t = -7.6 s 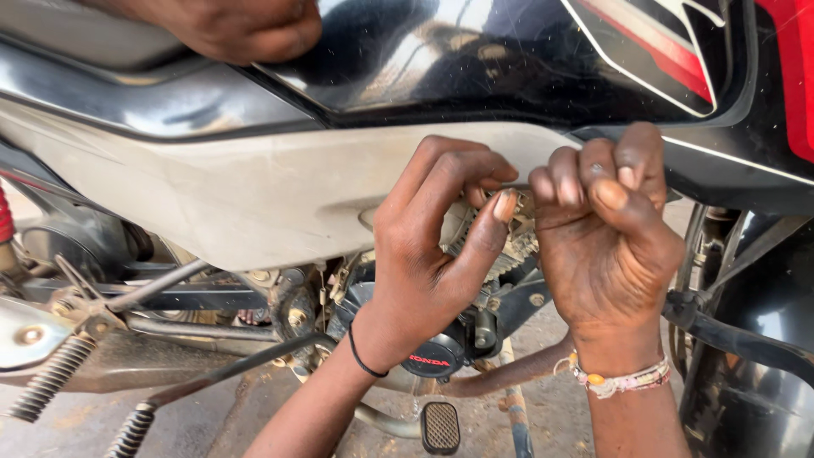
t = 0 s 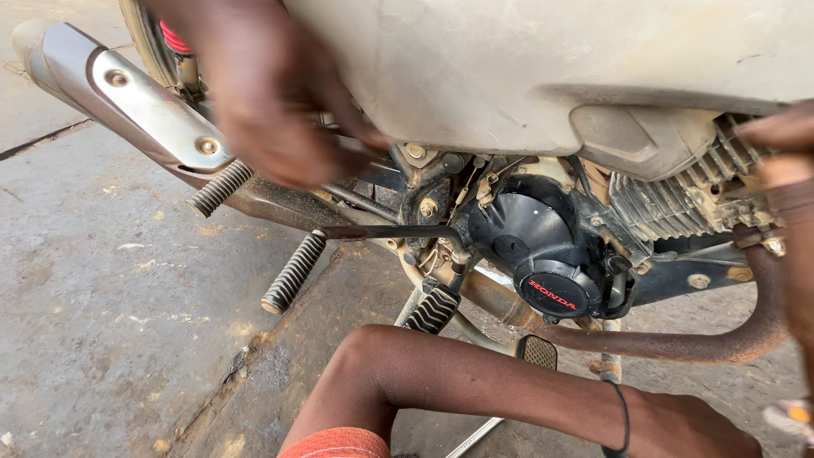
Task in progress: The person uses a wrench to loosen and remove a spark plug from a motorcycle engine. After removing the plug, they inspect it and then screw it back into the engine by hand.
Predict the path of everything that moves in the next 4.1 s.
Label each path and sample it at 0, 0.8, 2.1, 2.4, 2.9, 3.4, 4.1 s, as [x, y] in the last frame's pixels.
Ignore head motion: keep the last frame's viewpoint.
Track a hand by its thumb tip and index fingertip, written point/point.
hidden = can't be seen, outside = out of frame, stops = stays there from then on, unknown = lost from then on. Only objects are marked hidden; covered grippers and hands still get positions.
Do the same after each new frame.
white and metal spark plug: hidden [741, 167] [761, 195] [762, 195] [741, 197] [756, 195] [747, 196]
left hand: outside outside [727, 376]/[716, 358] [733, 380]/[720, 363] [688, 242]/[711, 227] [700, 206]/[718, 194] [718, 205]/[728, 189]
right hand: [723, 181]/[750, 130] [729, 210]/[722, 193] [767, 206]/[767, 184] [763, 207]/[781, 184] [756, 201]/[778, 194] [780, 209]/[780, 184] [770, 203]/[779, 193]

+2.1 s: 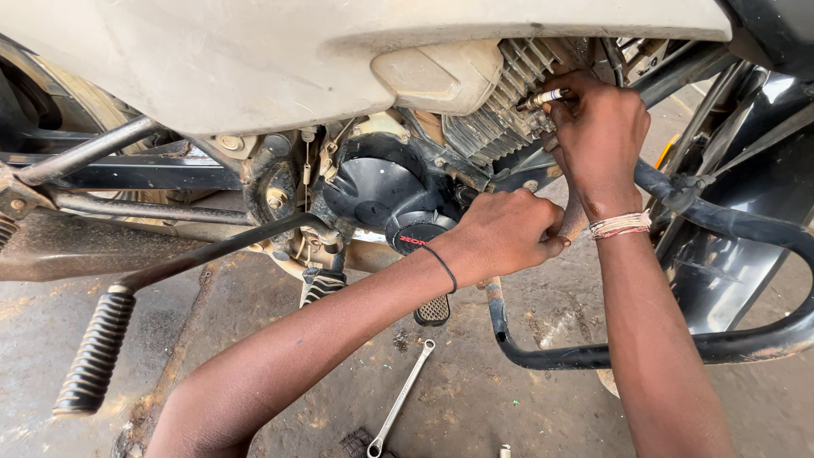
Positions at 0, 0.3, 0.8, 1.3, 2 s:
left hand: [557, 250]/[549, 238] [562, 251]/[552, 241] [509, 152]/[521, 134] [510, 118]/[519, 104] [522, 113]/[524, 99]

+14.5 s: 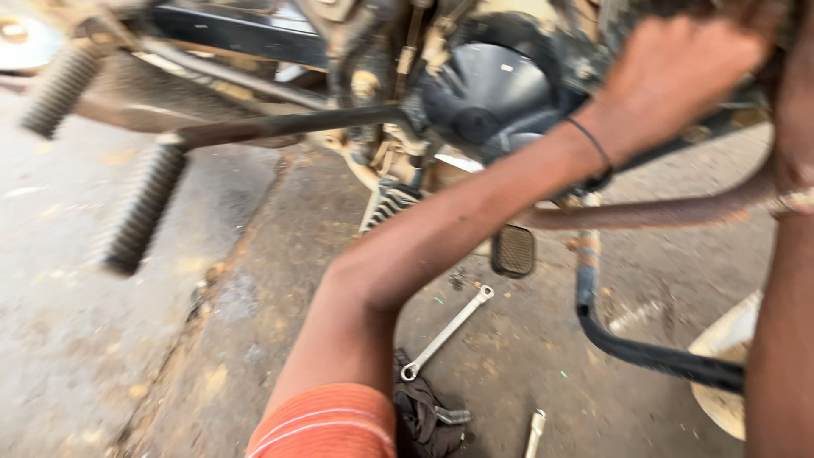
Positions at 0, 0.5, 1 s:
right hand: [740, 42]/[736, 40] [573, 33]/[568, 34] outside

